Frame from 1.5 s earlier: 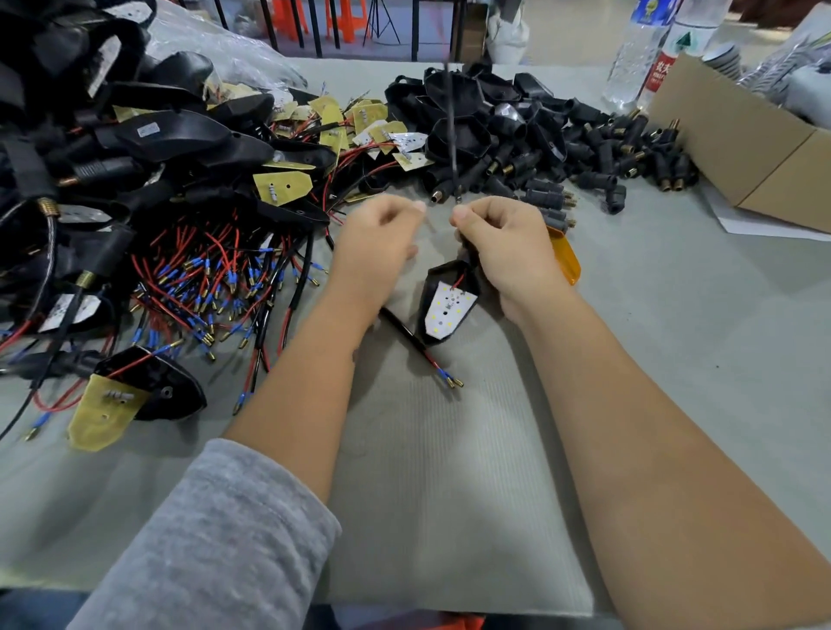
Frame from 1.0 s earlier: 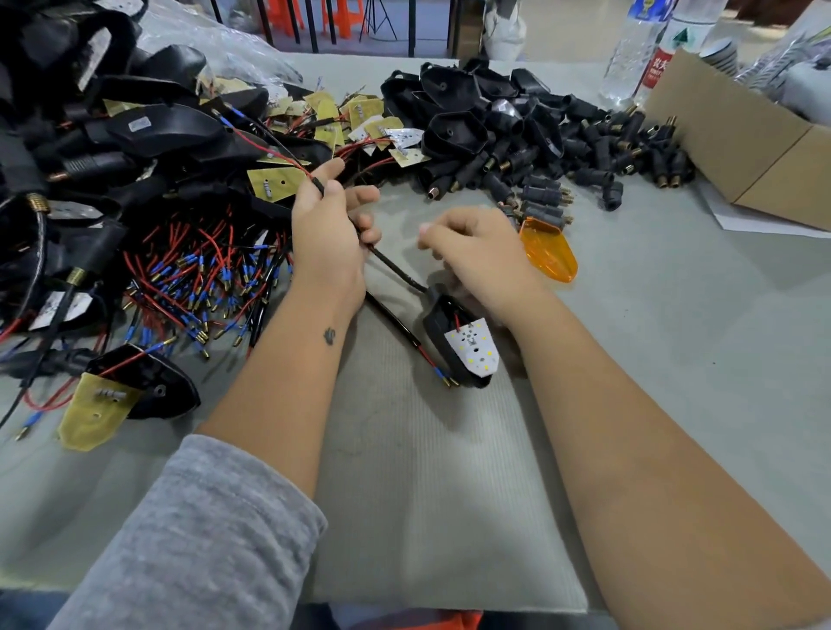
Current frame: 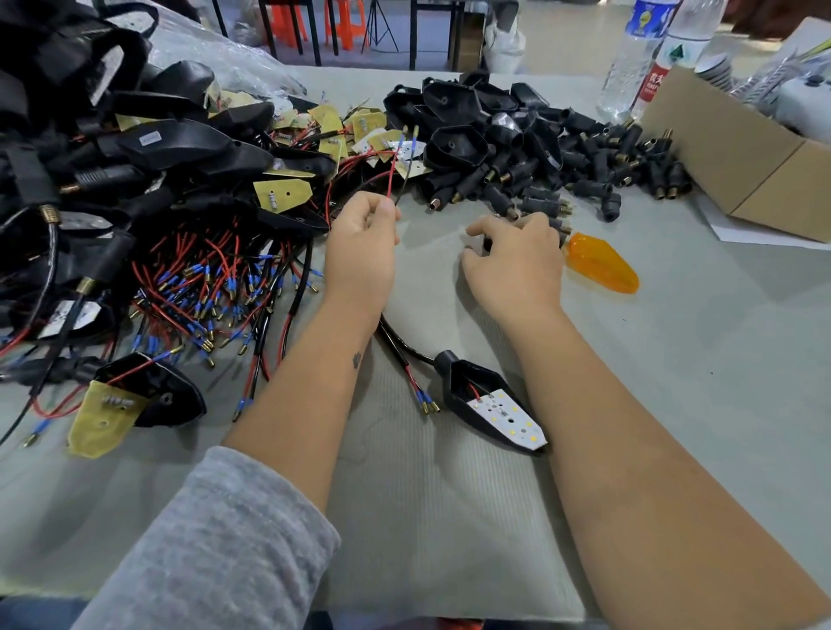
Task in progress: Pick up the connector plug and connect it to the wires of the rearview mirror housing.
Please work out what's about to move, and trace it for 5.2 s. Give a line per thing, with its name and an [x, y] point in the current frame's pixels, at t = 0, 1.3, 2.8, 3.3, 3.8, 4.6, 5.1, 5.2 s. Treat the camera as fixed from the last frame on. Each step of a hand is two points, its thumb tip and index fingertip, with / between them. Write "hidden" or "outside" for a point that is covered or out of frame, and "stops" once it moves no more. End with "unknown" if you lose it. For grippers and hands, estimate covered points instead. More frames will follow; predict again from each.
black mirror housing with white LED board and wires: [491, 404] [475, 429] [476, 433] [477, 435] [477, 435] [477, 444] [477, 454] [477, 459]
black connector plug with brass tip: [519, 229] [503, 198] [513, 209] [500, 207] [503, 206] [472, 214] [454, 220] [455, 222]
left hand: [380, 204]/[397, 219] [433, 219]/[432, 225] [431, 227]/[434, 235] [411, 208]/[418, 219] [413, 213]/[417, 222] [415, 215]/[427, 225] [425, 228]/[428, 211] [419, 232]/[434, 209]
right hand: [472, 245]/[471, 228] [492, 200]/[483, 188] [528, 183]/[493, 195] [511, 180]/[482, 188] [517, 178]/[484, 186] [473, 192]/[447, 199] [457, 204]/[443, 199] [454, 206]/[444, 201]

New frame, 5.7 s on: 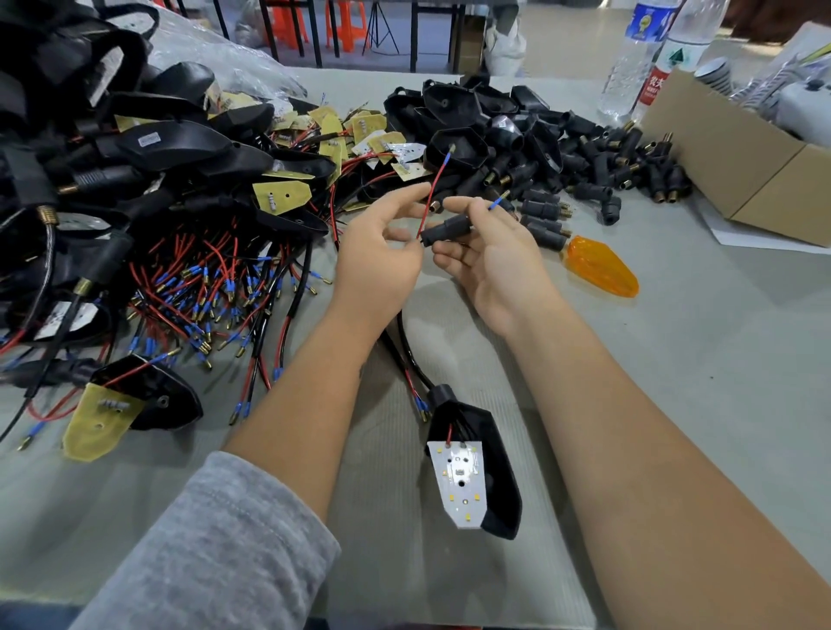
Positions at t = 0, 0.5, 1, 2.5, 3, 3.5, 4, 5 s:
black mirror housing with white LED board and wires: [474, 465] [477, 467] [469, 468] [471, 455] [471, 457] [472, 460] [475, 452] [477, 447]
black connector plug with brass tip: [451, 229] [452, 232] [470, 225] [467, 221] [468, 222] [475, 221] [471, 222] [461, 225]
left hand: [407, 246]/[430, 192] [394, 182]/[417, 174] [405, 204]/[413, 207] [422, 225]/[421, 226] [431, 233]/[432, 227] [430, 230]/[437, 229] [426, 226]/[429, 226] [425, 234]/[431, 232]
right hand: [474, 203]/[442, 205] [482, 201]/[444, 211] [504, 206]/[466, 207] [502, 198]/[462, 203] [501, 200]/[461, 203] [506, 200]/[468, 201] [500, 199]/[462, 207] [487, 198]/[450, 214]

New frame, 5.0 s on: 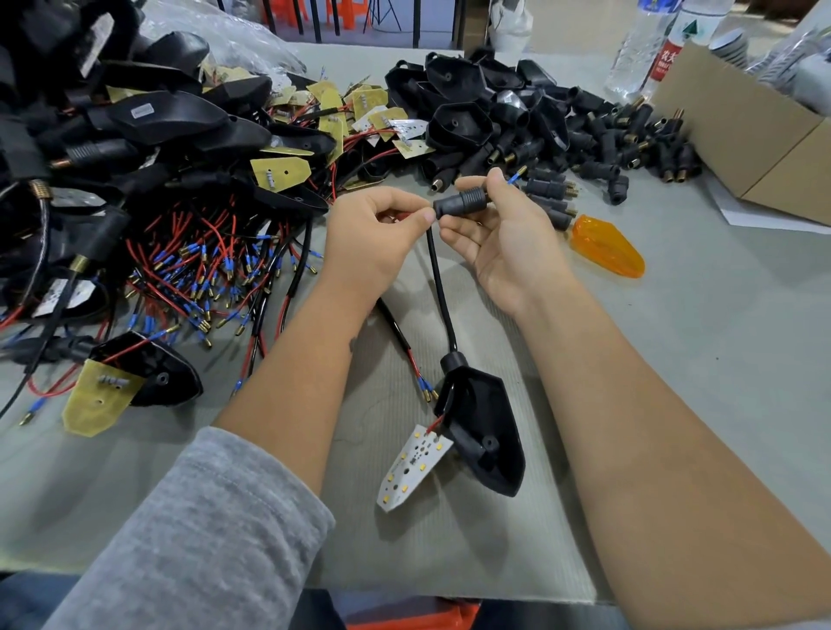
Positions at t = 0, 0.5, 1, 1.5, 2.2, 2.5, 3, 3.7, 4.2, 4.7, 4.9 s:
black connector plug with brass tip: [464, 203] [463, 200] [470, 198] [468, 200] [463, 197] [458, 200] [460, 199] [467, 195] [465, 194] [467, 195] [478, 192]
left hand: [427, 212]/[433, 210] [424, 199]/[427, 202] [416, 188]/[421, 203] [414, 195]/[423, 202] [411, 195]/[421, 200] [422, 207]/[429, 210] [419, 199]/[425, 212] [428, 204]/[435, 193] [433, 211]/[439, 204] [436, 213]/[442, 216] [449, 220]/[451, 224]
right hand: [491, 175]/[453, 190] [492, 174]/[456, 186] [499, 174]/[461, 185] [497, 175]/[458, 184] [456, 195]/[459, 189] [443, 204]/[452, 194] [446, 203]/[455, 193] [454, 196]/[463, 188] [451, 192]/[460, 186] [455, 185]/[458, 188] [468, 177]/[470, 186]

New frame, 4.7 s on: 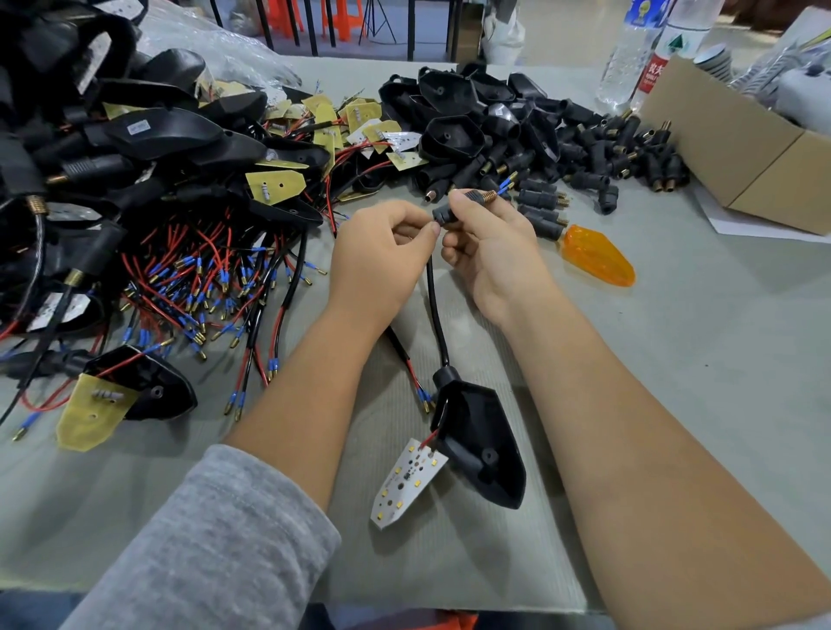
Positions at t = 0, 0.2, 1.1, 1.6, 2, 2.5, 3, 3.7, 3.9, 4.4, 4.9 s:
black mirror housing with white LED board and wires: [478, 439] [476, 440] [478, 432] [480, 406] [462, 379] [447, 359] [440, 349] [436, 332] [436, 332] [428, 312] [422, 292]
black connector plug with brass tip: [460, 207] [470, 204] [467, 213] [463, 215] [488, 209] [483, 209] [474, 210] [468, 213] [466, 214] [490, 206] [478, 204]
left hand: [429, 224]/[435, 227] [442, 232]/[444, 235] [451, 243]/[452, 256] [448, 246]/[446, 262] [447, 256]/[446, 271] [444, 253]/[445, 272] [440, 230]/[450, 252] [443, 241]/[453, 256] [443, 241]/[452, 253] [443, 253]/[452, 265] [446, 223]/[452, 231]
right hand: [448, 197]/[450, 200] [460, 189]/[462, 198] [451, 196]/[459, 213] [444, 205]/[452, 218] [478, 192]/[478, 209] [473, 194]/[471, 209] [464, 192]/[463, 207] [453, 199]/[458, 212] [450, 202]/[457, 213] [477, 194]/[481, 204] [467, 186]/[466, 196]

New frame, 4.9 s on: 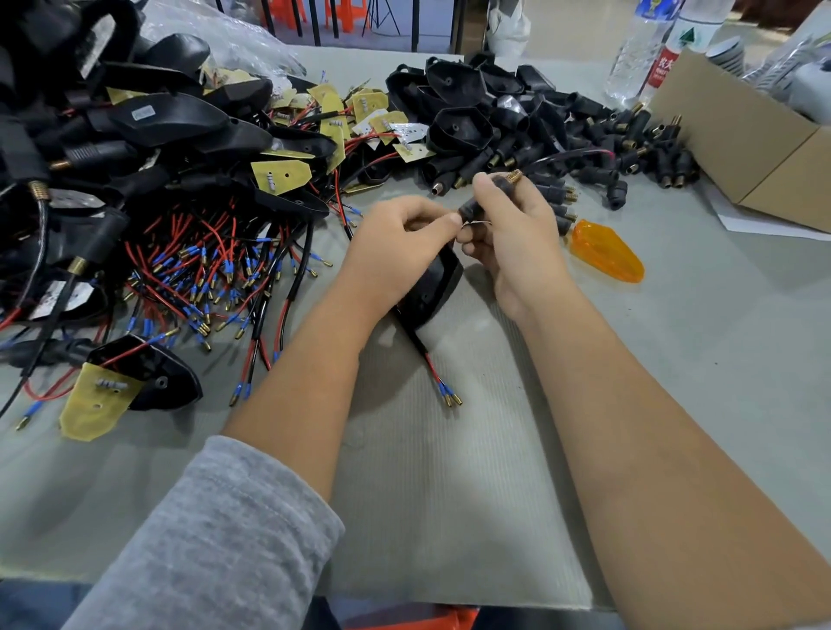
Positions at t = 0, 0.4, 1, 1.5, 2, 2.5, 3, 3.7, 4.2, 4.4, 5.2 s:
black mirror housing with white LED board and wires: [428, 286] [427, 252] [421, 258] [420, 251] [419, 246] [428, 222] [426, 213] [391, 203] [372, 196] [372, 192] [330, 191]
black connector plug with brass tip: [487, 197] [511, 195] [503, 197] [488, 186] [488, 182] [494, 175] [497, 177] [477, 200] [461, 197] [460, 196] [413, 192]
left hand: [454, 216]/[460, 224] [436, 214]/[429, 228] [431, 233]/[444, 237] [409, 208]/[409, 238] [413, 205]/[423, 210] [417, 195]/[423, 204] [429, 195]/[437, 193] [402, 189]/[399, 180] [387, 181]/[374, 184] [385, 175]/[375, 185] [427, 184]/[442, 222]
right hand: [476, 179]/[475, 189] [500, 173]/[503, 182] [475, 203]/[494, 181] [434, 226]/[490, 148] [442, 226]/[490, 165] [452, 207]/[491, 166] [443, 222]/[484, 172] [517, 184]/[500, 187] [507, 190]/[505, 199] [504, 195]/[502, 199] [464, 194]/[472, 204]

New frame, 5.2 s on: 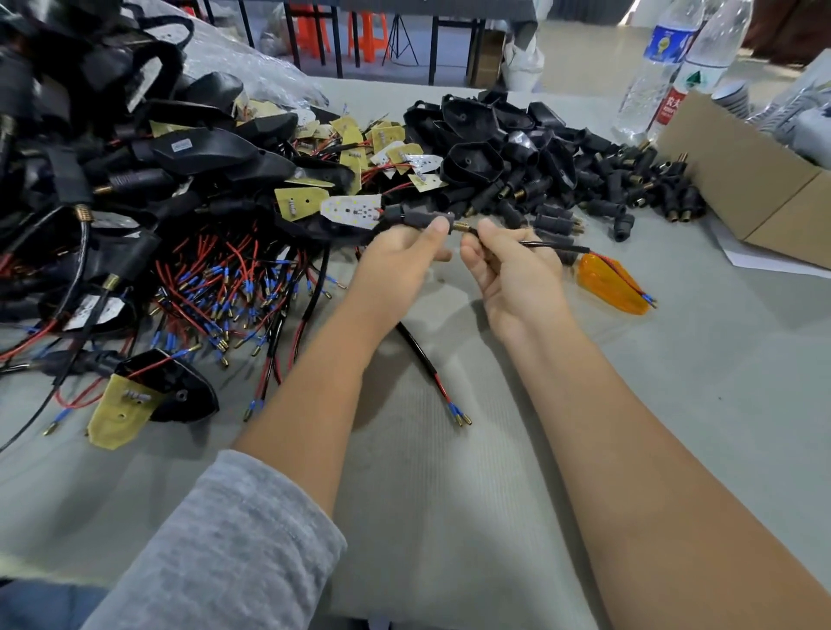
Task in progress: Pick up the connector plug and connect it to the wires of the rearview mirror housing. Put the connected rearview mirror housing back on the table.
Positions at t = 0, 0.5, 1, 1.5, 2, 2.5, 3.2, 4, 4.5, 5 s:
black mirror housing with white LED board and wires: [348, 218] [325, 190] [308, 158] [453, 164] [480, 151] [496, 182] [499, 190] [511, 188] [354, 61] outside
black connector plug with brass tip: [426, 221] [401, 212] [356, 207] [428, 228] [452, 227] [458, 249] [449, 249] [438, 235] [241, 109] outside
left hand: [440, 215]/[452, 250] [419, 207]/[432, 223] [365, 213]/[377, 200] [436, 235]/[450, 216] [442, 244]/[458, 245] [457, 253]/[473, 221] [460, 250]/[469, 234] [447, 240]/[457, 223] [212, 110]/[248, 75] outside
right hand: [474, 225]/[482, 234] [437, 238]/[450, 248] [410, 283]/[373, 234] [440, 174]/[466, 164] [490, 168]/[496, 172] [499, 190]/[501, 207] [502, 196]/[506, 216] [511, 176]/[503, 172] [361, 55]/[364, 44] outside/[164, 7]

